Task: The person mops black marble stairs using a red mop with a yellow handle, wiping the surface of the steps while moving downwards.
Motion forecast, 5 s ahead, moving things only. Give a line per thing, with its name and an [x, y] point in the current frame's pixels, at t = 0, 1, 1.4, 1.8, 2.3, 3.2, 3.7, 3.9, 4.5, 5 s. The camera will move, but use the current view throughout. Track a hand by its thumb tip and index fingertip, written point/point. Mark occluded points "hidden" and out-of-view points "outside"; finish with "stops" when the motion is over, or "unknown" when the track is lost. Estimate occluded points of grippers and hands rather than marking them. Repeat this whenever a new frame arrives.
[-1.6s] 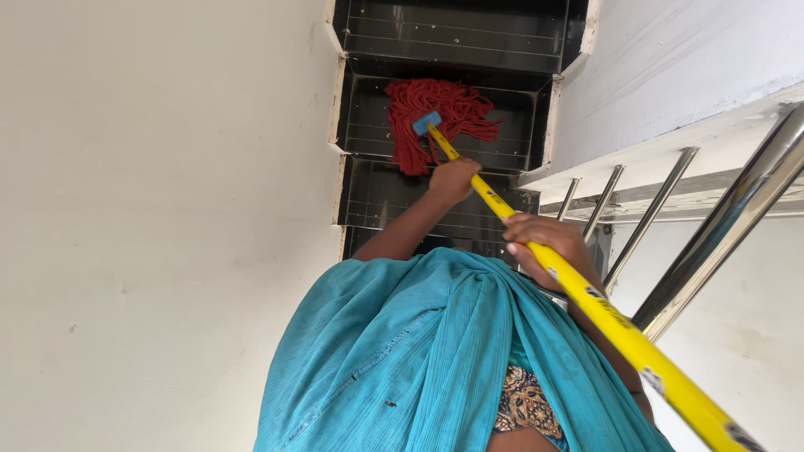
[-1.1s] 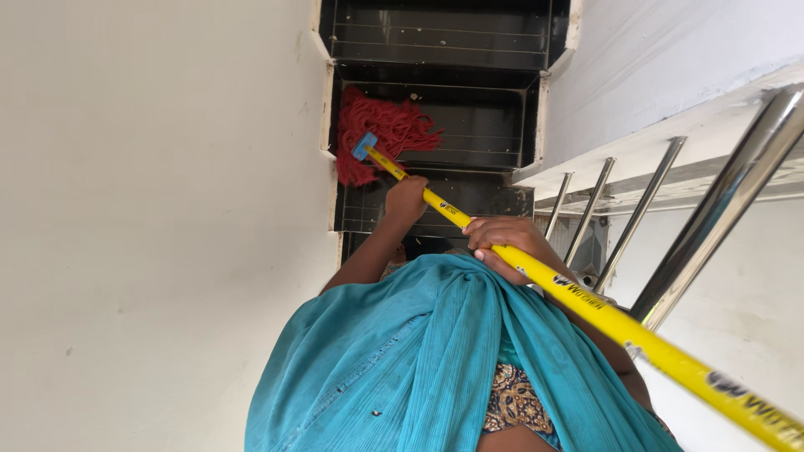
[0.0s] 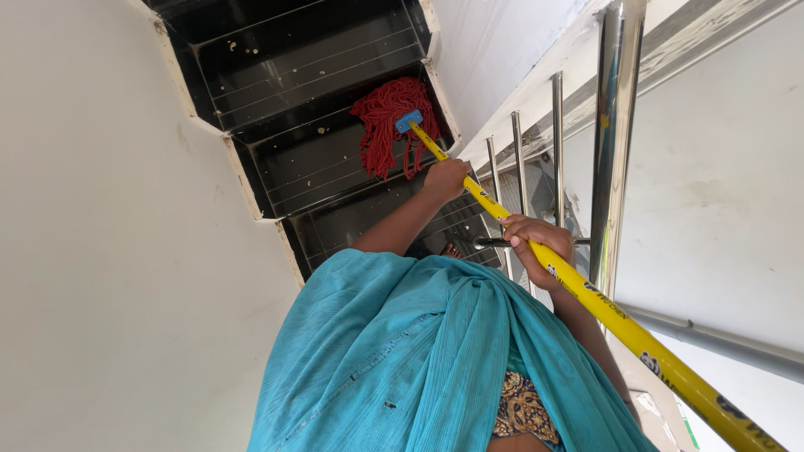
red string mop with yellow handle: [487, 202] [428, 234] [429, 225] [475, 206] [488, 217] [427, 231] [463, 205] [480, 206] [456, 236] [437, 230]
left hand: [463, 184]/[467, 177] [407, 222]/[408, 213] [404, 212]/[404, 205] [448, 186]/[451, 179] [464, 197]/[468, 191] [402, 222]/[402, 213] [445, 183]/[447, 175] [457, 186]/[460, 180] [432, 227]/[434, 218] [411, 223]/[409, 215]
right hand: [510, 237]/[512, 242] [459, 285]/[465, 278] [468, 267]/[462, 265] [501, 249]/[505, 241] [510, 260]/[507, 259] [467, 270]/[461, 265] [482, 246]/[478, 242] [506, 246]/[500, 242] [493, 283]/[487, 276] [481, 267]/[474, 262]

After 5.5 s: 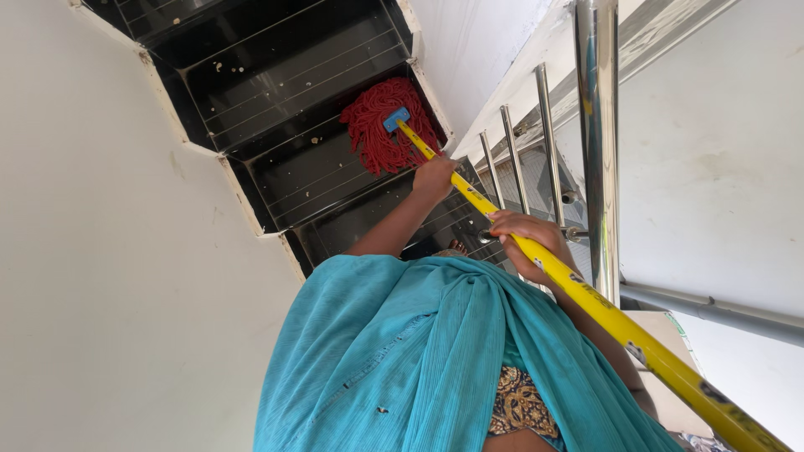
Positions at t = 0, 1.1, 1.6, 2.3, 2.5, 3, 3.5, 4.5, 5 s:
red string mop with yellow handle: [475, 197] [408, 211] [429, 227] [404, 206] [390, 215] [430, 221] [391, 215] [383, 225] [449, 207]
left hand: [452, 178]/[454, 172] [387, 202]/[386, 191] [405, 226]/[402, 219] [389, 195]/[386, 187] [378, 206]/[374, 200] [408, 220]/[405, 212] [375, 208]/[372, 202] [367, 222]/[362, 214] [425, 201]/[423, 197]
right hand: [503, 238]/[496, 235] [441, 244]/[434, 242] [473, 251]/[466, 246] [427, 242]/[422, 239] [415, 249]/[411, 248] [467, 249]/[463, 249] [421, 248]/[418, 248] [421, 250]/[419, 250] [487, 239]/[484, 240]

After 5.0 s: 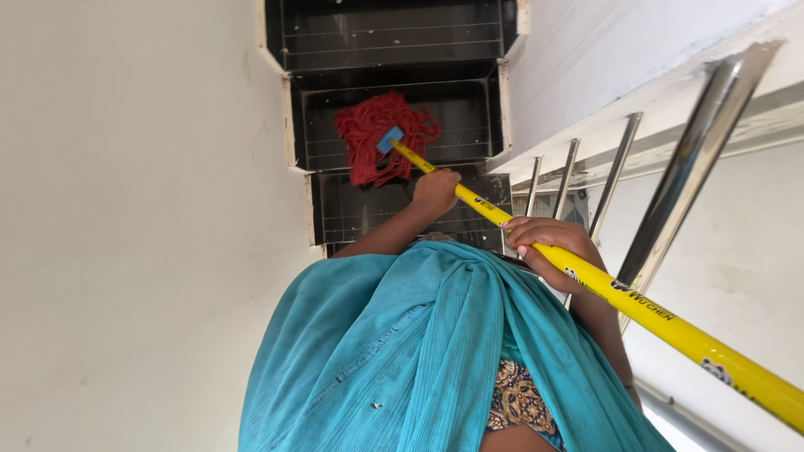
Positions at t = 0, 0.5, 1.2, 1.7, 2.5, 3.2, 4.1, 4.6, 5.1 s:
red string mop with yellow handle: [482, 206] [549, 215] [481, 208] [397, 199] [500, 202] [513, 220] [410, 198] [467, 214] [520, 205]
left hand: [455, 192]/[454, 187] [522, 188]/[521, 185] [456, 190]/[457, 185] [378, 191]/[377, 184] [480, 182]/[483, 176] [491, 202]/[492, 195] [388, 188]/[386, 182] [436, 206]/[435, 202] [492, 185]/[492, 181]
right hand: [519, 249]/[517, 250] [582, 262]/[580, 260] [508, 256]/[507, 250] [426, 238]/[424, 236] [515, 252]/[515, 247] [522, 275]/[525, 262] [442, 241]/[443, 237] [512, 254]/[508, 252] [551, 254]/[548, 250]

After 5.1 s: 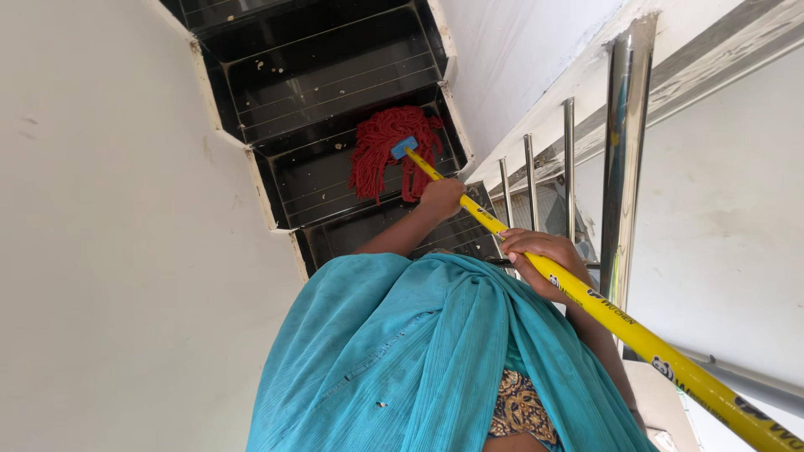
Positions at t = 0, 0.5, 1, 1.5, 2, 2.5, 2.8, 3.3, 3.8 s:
red string mop with yellow handle: [482, 216] [494, 239] [432, 224] [453, 230] [458, 229] [465, 235] [467, 245] [460, 251] [427, 247]
left hand: [458, 202]/[457, 198] [471, 222]/[472, 216] [414, 220]/[416, 211] [443, 222]/[438, 216] [467, 226]/[449, 219] [484, 239]/[465, 233] [482, 234]/[465, 237] [474, 240]/[459, 244] [444, 239]/[431, 242]
right hand: [511, 257]/[508, 254] [516, 291]/[514, 281] [458, 271]/[454, 257] [471, 258]/[475, 197] [541, 180]/[581, 158] [556, 134]/[550, 127] [569, 92]/[576, 68] [581, 83]/[603, 42] [567, 33]/[586, 11]

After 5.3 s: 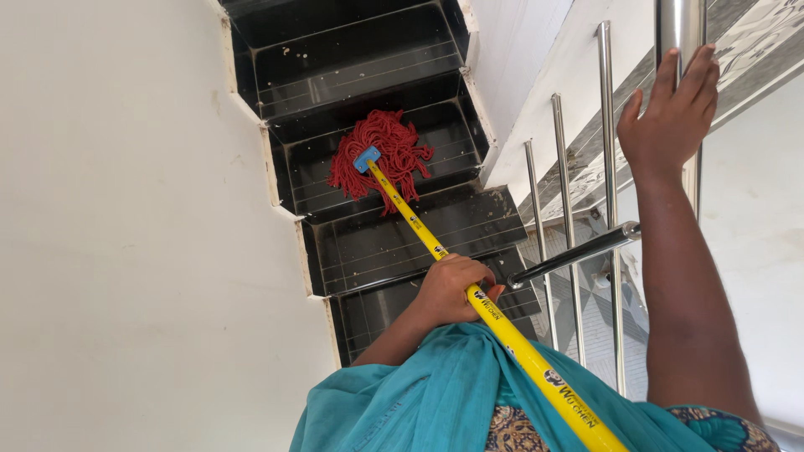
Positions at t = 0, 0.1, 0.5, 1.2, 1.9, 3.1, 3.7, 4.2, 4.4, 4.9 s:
red string mop with yellow handle: [477, 296] [481, 294] [478, 271] [487, 298] [499, 305] [501, 301] [504, 299] [502, 274] [499, 273] [493, 274]
left hand: [501, 292]/[487, 288] [505, 293]/[491, 285] [494, 265]/[473, 256] [422, 401]/[421, 368] outside [479, 336]/[484, 331] [480, 270]/[478, 236] [488, 243]/[480, 237] [487, 242]/[483, 235] [482, 242]/[478, 238]
right hand: [649, 104]/[681, 64] [624, 119]/[642, 88] [501, 317]/[480, 254] [518, 347]/[527, 347] [529, 348]/[537, 350] [535, 342]/[543, 345] [535, 345]/[543, 349] [536, 334]/[544, 336] [532, 338]/[541, 338] [525, 336]/[534, 336]

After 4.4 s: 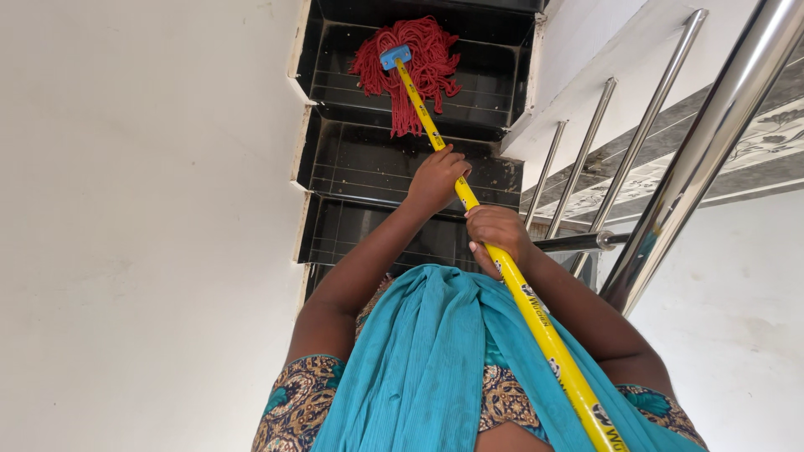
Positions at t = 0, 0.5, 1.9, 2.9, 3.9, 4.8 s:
red string mop with yellow handle: [466, 193] [460, 191] [528, 227] [463, 176] [471, 168] [429, 199]
left hand: [468, 175]/[466, 167] [463, 171]/[460, 166] [521, 206]/[527, 200] [453, 163]/[462, 153] [461, 154]/[473, 142] [415, 185]/[419, 172]
right hand: [470, 243]/[479, 244] [465, 242]/[473, 243] [528, 277]/[530, 280] [465, 224]/[471, 227] [475, 211]/[477, 216] [448, 247]/[455, 248]

